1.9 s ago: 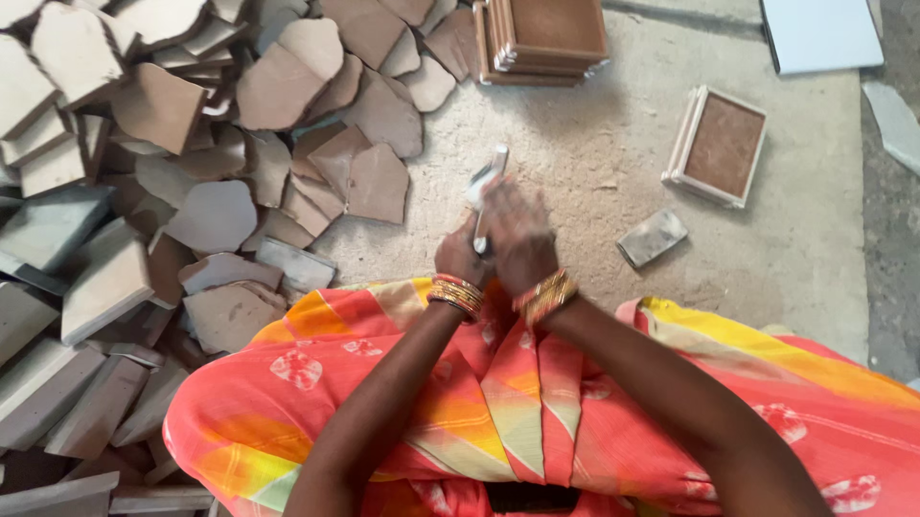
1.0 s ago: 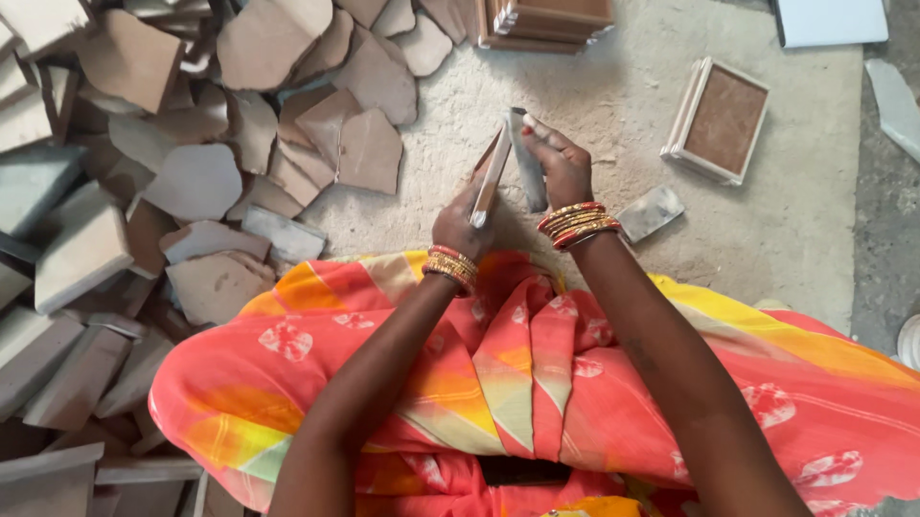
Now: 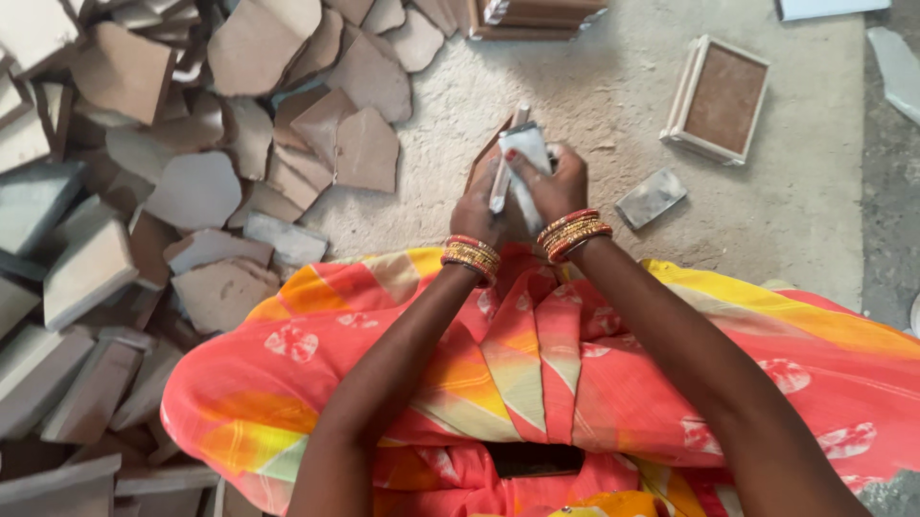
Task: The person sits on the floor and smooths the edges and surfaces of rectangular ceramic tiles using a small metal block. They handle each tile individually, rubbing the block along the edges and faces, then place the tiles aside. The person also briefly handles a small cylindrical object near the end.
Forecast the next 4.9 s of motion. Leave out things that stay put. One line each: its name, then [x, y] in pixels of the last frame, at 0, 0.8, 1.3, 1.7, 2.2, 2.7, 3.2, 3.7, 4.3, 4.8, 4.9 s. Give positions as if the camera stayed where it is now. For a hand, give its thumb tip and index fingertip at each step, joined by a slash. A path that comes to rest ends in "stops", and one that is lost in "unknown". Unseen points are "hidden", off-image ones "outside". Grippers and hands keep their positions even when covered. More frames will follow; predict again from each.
brown rectangular tile with raised rim: [499, 161] [499, 156] [497, 152] [500, 147] [493, 151] [476, 128] [472, 140] [478, 135] [482, 139] [497, 156] [496, 146]
small grey sanding block: [526, 169] [515, 195] [508, 196] [504, 198] [510, 179] [466, 181] [458, 197] [465, 164] [459, 179] [490, 142] [482, 152]
left hand: [501, 198]/[497, 148] [495, 193]/[496, 183] [480, 198]/[485, 147] [493, 191]/[488, 157] [491, 207]/[484, 154] [474, 185]/[471, 175] [482, 178]/[478, 162] [472, 188]/[470, 189] [473, 167]/[476, 178] [478, 211]/[484, 168] [481, 200]/[476, 185]
right hand: [507, 166]/[523, 173] [494, 185]/[519, 186] [486, 190]/[518, 191] [486, 183]/[513, 184] [489, 168]/[516, 172] [450, 177]/[472, 172] [457, 230]/[456, 169] [503, 194]/[475, 163] [490, 205]/[468, 176] [512, 174]/[492, 143] [518, 180]/[493, 146]

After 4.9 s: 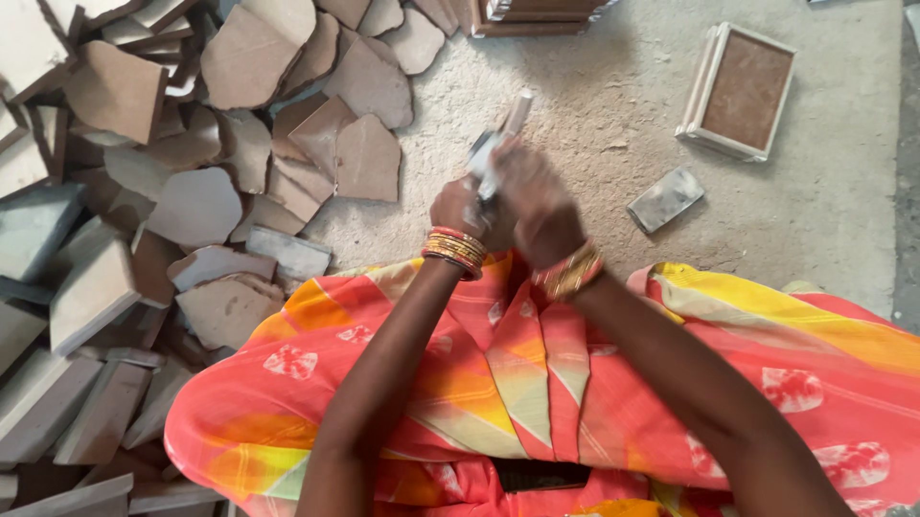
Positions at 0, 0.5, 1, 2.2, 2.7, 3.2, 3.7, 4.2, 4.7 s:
brown rectangular tile with raised rim: [503, 144] [504, 155] [494, 158] [478, 176] [473, 173] [485, 178] [484, 172] [483, 170] [477, 176]
small grey sanding block: [487, 155] [492, 148] [525, 105] [509, 111] [498, 122] [501, 121] [508, 114] stops
left hand: [488, 200]/[483, 185] [479, 209]/[489, 176] [481, 202]/[490, 162] [466, 206]/[472, 188] [464, 199]/[470, 191] [474, 197]/[481, 173] [474, 196]/[483, 184] [476, 187]/[482, 167] [472, 199]/[478, 185]
right hand: [525, 183]/[498, 148] [518, 175]/[508, 139] [554, 137]/[529, 91] [532, 135]/[513, 98] [533, 155]/[507, 116] [532, 145]/[509, 113] [540, 144]/[511, 106] [532, 136]/[514, 98] [534, 136]/[515, 103]

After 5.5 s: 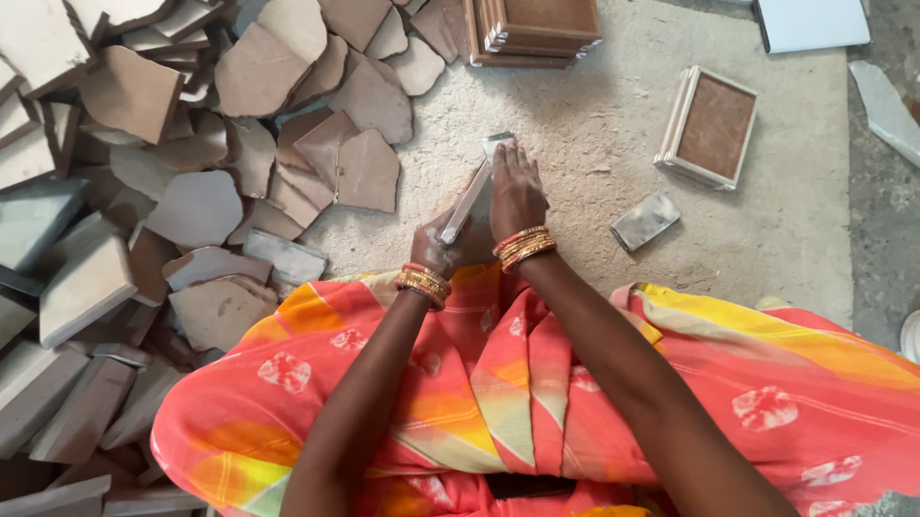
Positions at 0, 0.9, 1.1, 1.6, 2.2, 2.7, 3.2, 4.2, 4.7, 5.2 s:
brown rectangular tile with raised rim: [469, 201] [476, 193] [467, 199] [484, 188] [487, 188] [480, 178] [458, 194] [468, 167] [466, 184] [457, 194]
small grey sanding block: [499, 149] [507, 130] [501, 142] [519, 129] [518, 134] [452, 197] [490, 153] [460, 160] [468, 171] [470, 142]
left hand: [463, 223]/[474, 196] [461, 228]/[474, 204] [465, 221]/[472, 204] [464, 234]/[477, 196] [471, 229]/[482, 189] [457, 219]/[465, 211] [458, 222]/[433, 178] [466, 193]/[471, 171] [470, 203]/[466, 175] [471, 206]/[464, 174]
right hand: [512, 144]/[503, 116] [522, 136]/[507, 109] [519, 142]/[504, 116] [531, 132]/[517, 105] [540, 134]/[520, 103] [472, 217]/[456, 191] [502, 176]/[474, 127] [496, 202]/[464, 164] [495, 181]/[475, 157] [487, 170]/[475, 145]

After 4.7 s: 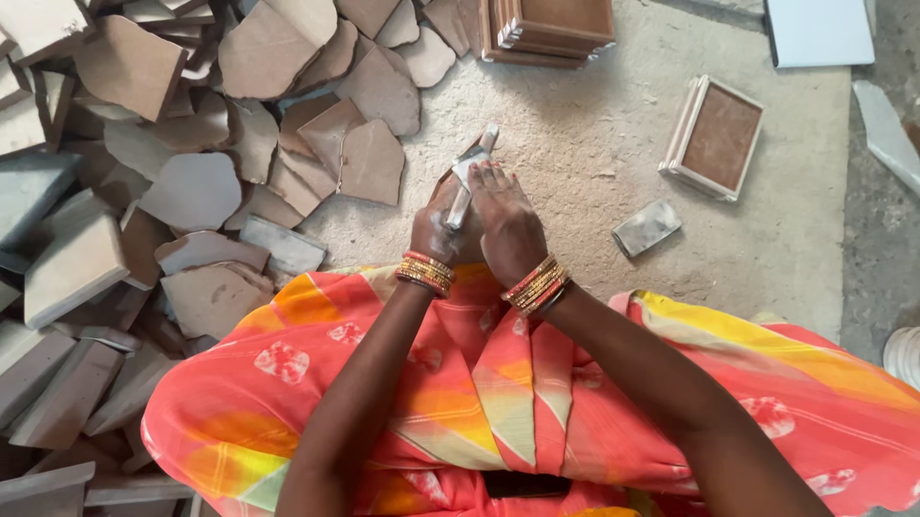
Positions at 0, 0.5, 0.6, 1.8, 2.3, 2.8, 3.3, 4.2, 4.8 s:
brown rectangular tile with raised rim: [469, 180] [460, 190] [465, 176] [472, 195] [474, 143] [476, 190] [474, 191] [422, 174] [467, 176]
small grey sanding block: [471, 167] [475, 137] [480, 113] [514, 181] [548, 163] [505, 176] [514, 164] [501, 186] [488, 132]
left hand: [472, 200]/[470, 171] [473, 202]/[468, 170] [469, 197]/[468, 163] [512, 216]/[507, 171] [485, 162]/[477, 138] [509, 217]/[503, 186] [499, 211]/[498, 182] [422, 178]/[386, 140] [417, 215]/[432, 185]
right hand: [498, 179]/[479, 154] [491, 167]/[480, 141] [499, 135]/[483, 104] [493, 175]/[521, 181] [531, 161]/[545, 158] [489, 181]/[515, 181] [493, 164]/[523, 169] [487, 170]/[491, 156] [514, 173]/[491, 126]

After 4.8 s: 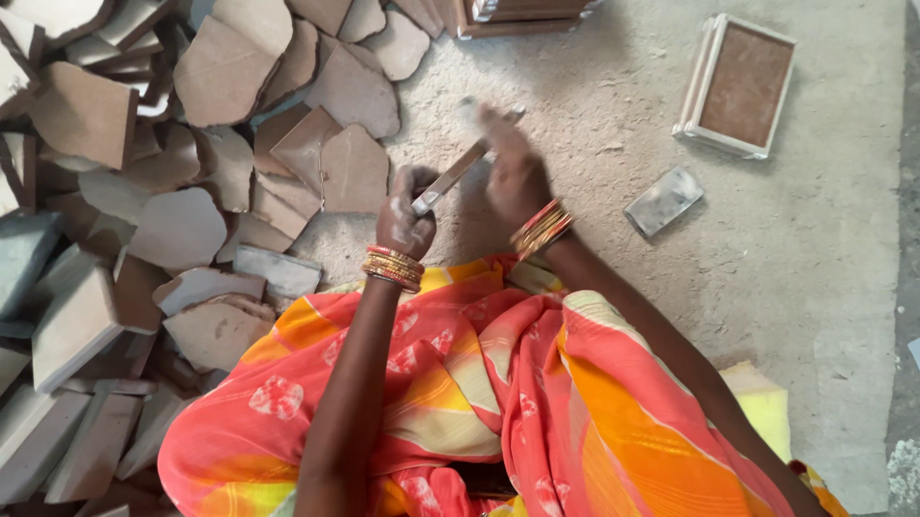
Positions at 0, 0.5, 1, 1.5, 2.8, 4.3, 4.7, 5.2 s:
brown rectangular tile with raised rim: [463, 164] [460, 174] [460, 172] [462, 170] [473, 184] [454, 187] stops
small grey sanding block: [477, 115] [475, 126] [493, 111] [451, 158] [531, 217] [503, 184] [512, 221] [515, 196]
left hand: [416, 211]/[427, 178] [430, 217]/[445, 187] [427, 222]/[441, 192] [429, 224]/[444, 191] [441, 188]/[420, 157] [505, 237]/[485, 163] [462, 203]/[476, 158] [496, 237]/[475, 175]
right hand: [511, 155]/[479, 108] [513, 158]/[485, 116] [530, 142]/[500, 107] [506, 169]/[481, 141] [547, 239]/[533, 213] [519, 214]/[509, 178] [532, 256]/[520, 214] [527, 220]/[518, 183]

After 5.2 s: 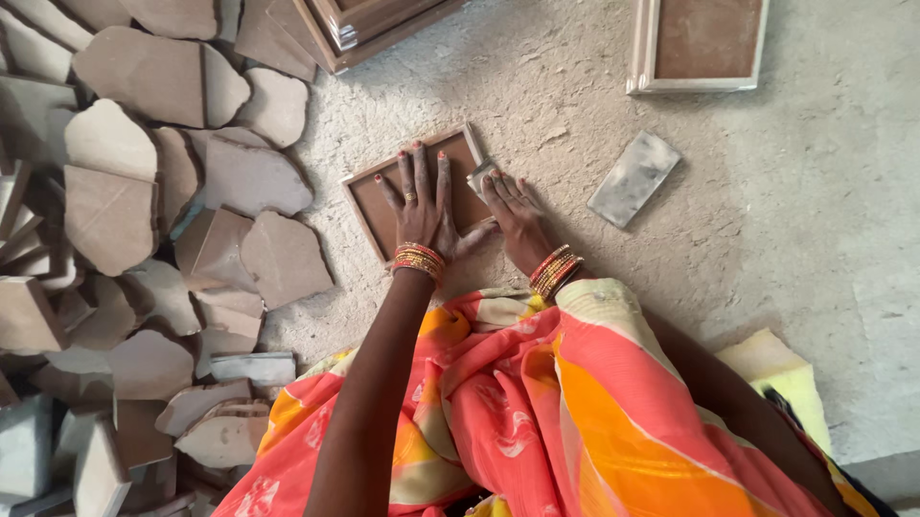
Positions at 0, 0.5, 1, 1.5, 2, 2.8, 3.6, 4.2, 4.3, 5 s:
brown rectangular tile with raised rim: [420, 194] [427, 189] [435, 177] [440, 146] [447, 151] [448, 154] [448, 150] stops
small grey sanding block: [484, 181] [508, 215] [514, 176] [461, 57] [491, 144] [463, 71] [520, 203] [513, 204] [510, 195] [509, 197]
left hand: [479, 226]/[438, 167] [484, 211]/[438, 149] [390, 155]/[384, 159] [402, 168]/[389, 183] [414, 179]/[406, 186] stops
right hand: [506, 201]/[483, 167] [528, 240]/[510, 207] [552, 218]/[520, 169] [491, 72]/[448, 48] [501, 159]/[483, 137] [489, 108]/[457, 47] [541, 228]/[519, 199] [538, 226]/[519, 200] [537, 220]/[520, 196] [532, 214]/[507, 189]

